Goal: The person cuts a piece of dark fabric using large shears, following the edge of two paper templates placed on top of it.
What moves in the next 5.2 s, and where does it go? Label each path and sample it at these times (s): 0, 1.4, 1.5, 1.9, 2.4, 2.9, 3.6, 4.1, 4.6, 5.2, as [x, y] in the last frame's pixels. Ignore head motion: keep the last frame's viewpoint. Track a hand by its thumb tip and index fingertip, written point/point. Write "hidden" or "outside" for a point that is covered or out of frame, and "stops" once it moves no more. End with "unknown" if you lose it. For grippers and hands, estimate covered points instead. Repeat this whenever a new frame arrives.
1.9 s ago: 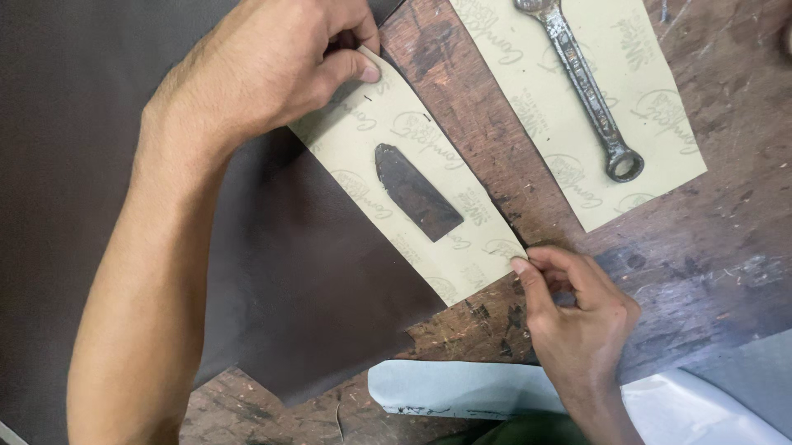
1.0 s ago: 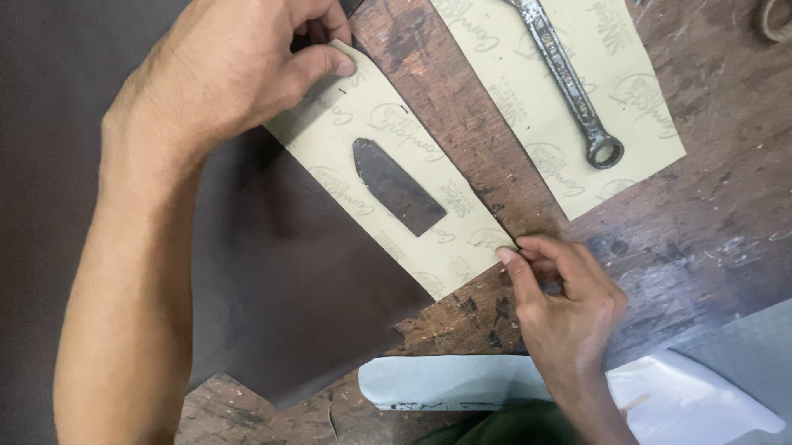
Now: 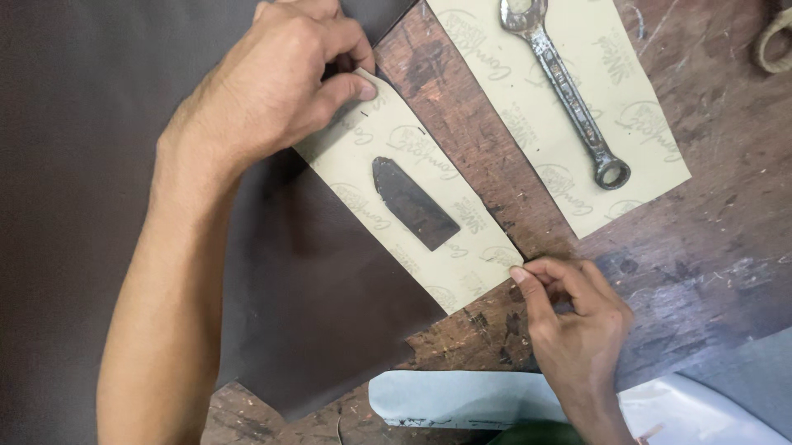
cream paper template: [402, 190] [391, 177] [394, 175] [407, 181] stops
large tailor shears: hidden outside outside outside outside outside [632, 335] [631, 351] [606, 338] [602, 326]
left hand: [372, 88]/[363, 70] [460, 276]/[407, 180] [469, 281]/[410, 187] [471, 279]/[431, 225] [450, 286]/[461, 242] [451, 291]/[460, 236] [454, 282]/[467, 238] [479, 282]/[474, 247] stops
right hand: [519, 274]/[527, 265] [525, 270]/[542, 259] [527, 271]/[543, 259] [582, 273]/[595, 256] outside outside [670, 409]/[653, 366] [670, 424]/[654, 381] [635, 406]/[624, 359] [629, 390]/[622, 349]

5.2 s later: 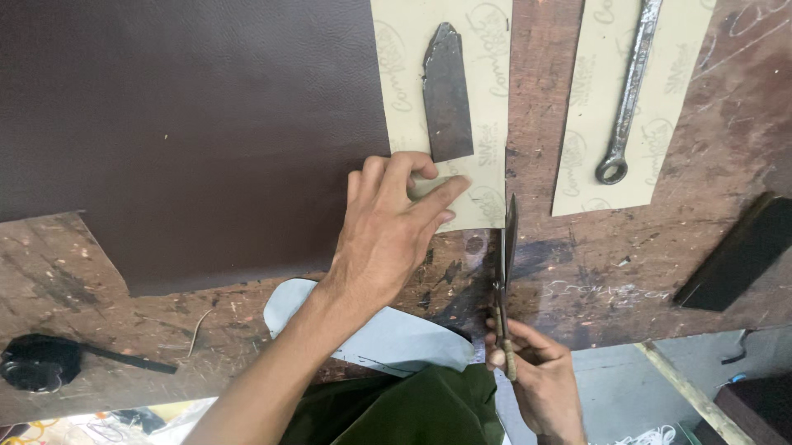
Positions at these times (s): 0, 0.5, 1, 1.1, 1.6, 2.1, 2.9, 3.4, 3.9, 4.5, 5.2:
large tailor shears: [502, 297] [504, 292] [505, 288] [505, 286] [506, 281] [507, 270] [507, 251] [509, 243] [511, 247] [512, 232] [516, 227]
right hand: [493, 355]/[494, 323] [501, 348]/[499, 323] [500, 345]/[500, 318] [498, 344]/[500, 318] [499, 342]/[501, 315] [495, 339]/[499, 309] [492, 324]/[499, 295] [489, 315]/[499, 285] [490, 317]/[498, 285] [492, 304]/[501, 276] [501, 304]/[507, 275]

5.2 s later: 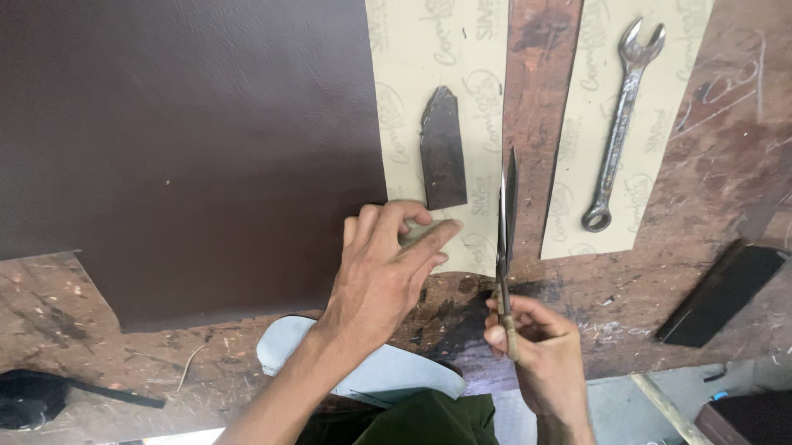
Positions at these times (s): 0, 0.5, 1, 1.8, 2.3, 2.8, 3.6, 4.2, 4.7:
large tailor shears: [502, 262] [527, 259] [686, 81] outside outside outside outside outside outside
left hand: [443, 263]/[456, 226] [444, 247]/[454, 209] [502, 119]/[474, 24] [468, 131]/[486, 12] [473, 105]/outside [479, 113]/[486, 8] [493, 103]/[493, 5] [492, 99]/[489, 10] [495, 99]/[483, 14]
right hand: [488, 334]/[493, 304] [519, 334]/[524, 303] [747, 168]/[745, 135] outside outside outside outside outside outside

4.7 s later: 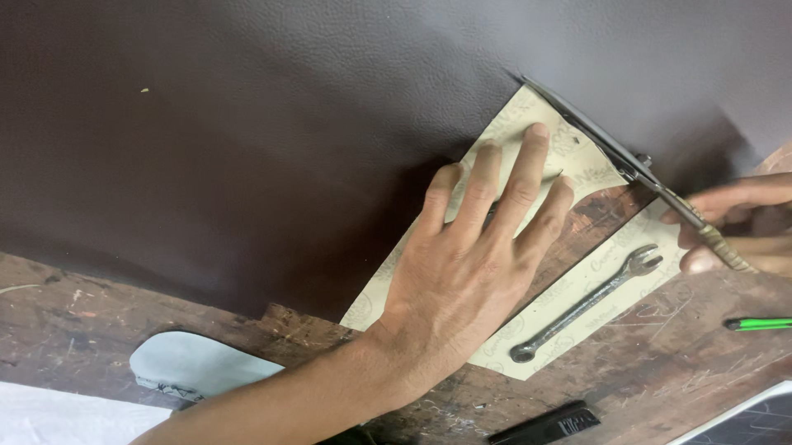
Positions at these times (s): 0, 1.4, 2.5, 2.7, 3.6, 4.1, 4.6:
large tailor shears: [641, 172] [510, 401] [318, 359] [318, 355] [324, 336] [329, 333] [335, 329]
left hand: [507, 242]/[556, 184] [371, 316]/[371, 282] [320, 317]/[328, 316] [321, 317]/[327, 318] [325, 315]/[331, 318] stops
right hand: [687, 266]/[665, 220] outside/[503, 430] [280, 427]/[294, 393] [278, 422]/[292, 387] [279, 403]/[292, 378] [281, 395]/[295, 368] [289, 387]/[301, 361]

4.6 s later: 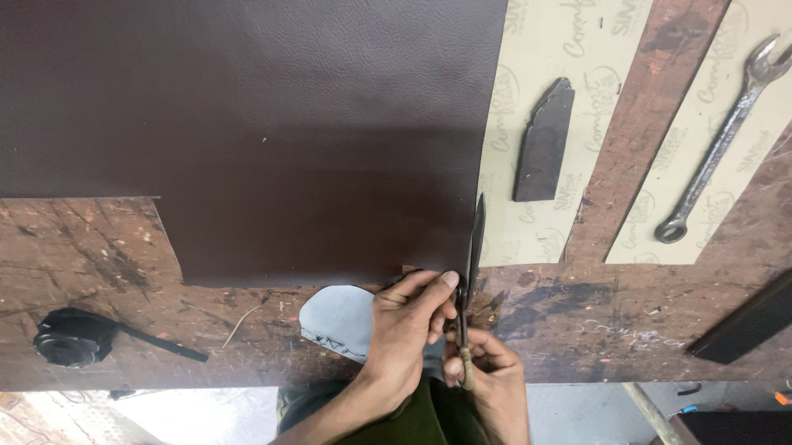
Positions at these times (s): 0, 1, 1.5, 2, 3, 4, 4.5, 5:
large tailor shears: [467, 300] [473, 266] [477, 247] [479, 222] [483, 197] [498, 167] [502, 140] [505, 129]
left hand: [449, 281]/[456, 286] [447, 281]/[454, 288] [447, 282]/[455, 292] [447, 280]/[456, 286] [453, 302]/[458, 305] unknown
right hand: [447, 361]/[450, 338] [456, 338]/[458, 312] [460, 321]/[461, 296] [462, 297]/[463, 275] [463, 268]/[465, 247] [472, 246]/[474, 226] [477, 223]/[478, 204] [476, 213]/[478, 194]

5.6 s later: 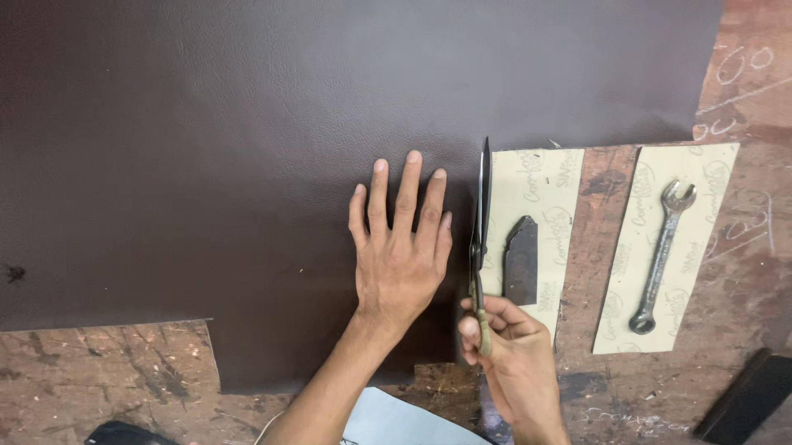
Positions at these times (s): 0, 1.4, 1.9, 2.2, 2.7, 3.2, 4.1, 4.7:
cream paper template: [527, 250] [527, 250] [465, 282] [469, 277] [472, 290] [453, 278] [286, 275] [283, 254]
cream paper template: [662, 247] [662, 247] [662, 247] [662, 247] [588, 269] [618, 300] [382, 258] [362, 248]
flat pointed metal weight: [521, 261] [520, 372] [489, 395] stops
steel combination wrench: [661, 257] [661, 257] [568, 339] [532, 420] [524, 422] stops
large tailor shears: [478, 251] [588, 425] stops
left hand: [447, 220]/[438, 174] [524, 404]/[506, 360] [460, 345]/[424, 322] [470, 347]/[423, 313] [469, 356]/[428, 324] [446, 336]/[427, 302] [287, 342]/[228, 290] [302, 323]/[280, 246]
right hand: [464, 325]/[464, 307] [625, 385]/[648, 374] [557, 368]/[567, 353] [537, 428]/[541, 412] [597, 313]/[634, 300] [629, 330]/[649, 332] [397, 306]/[418, 275] [370, 312]/[399, 274]

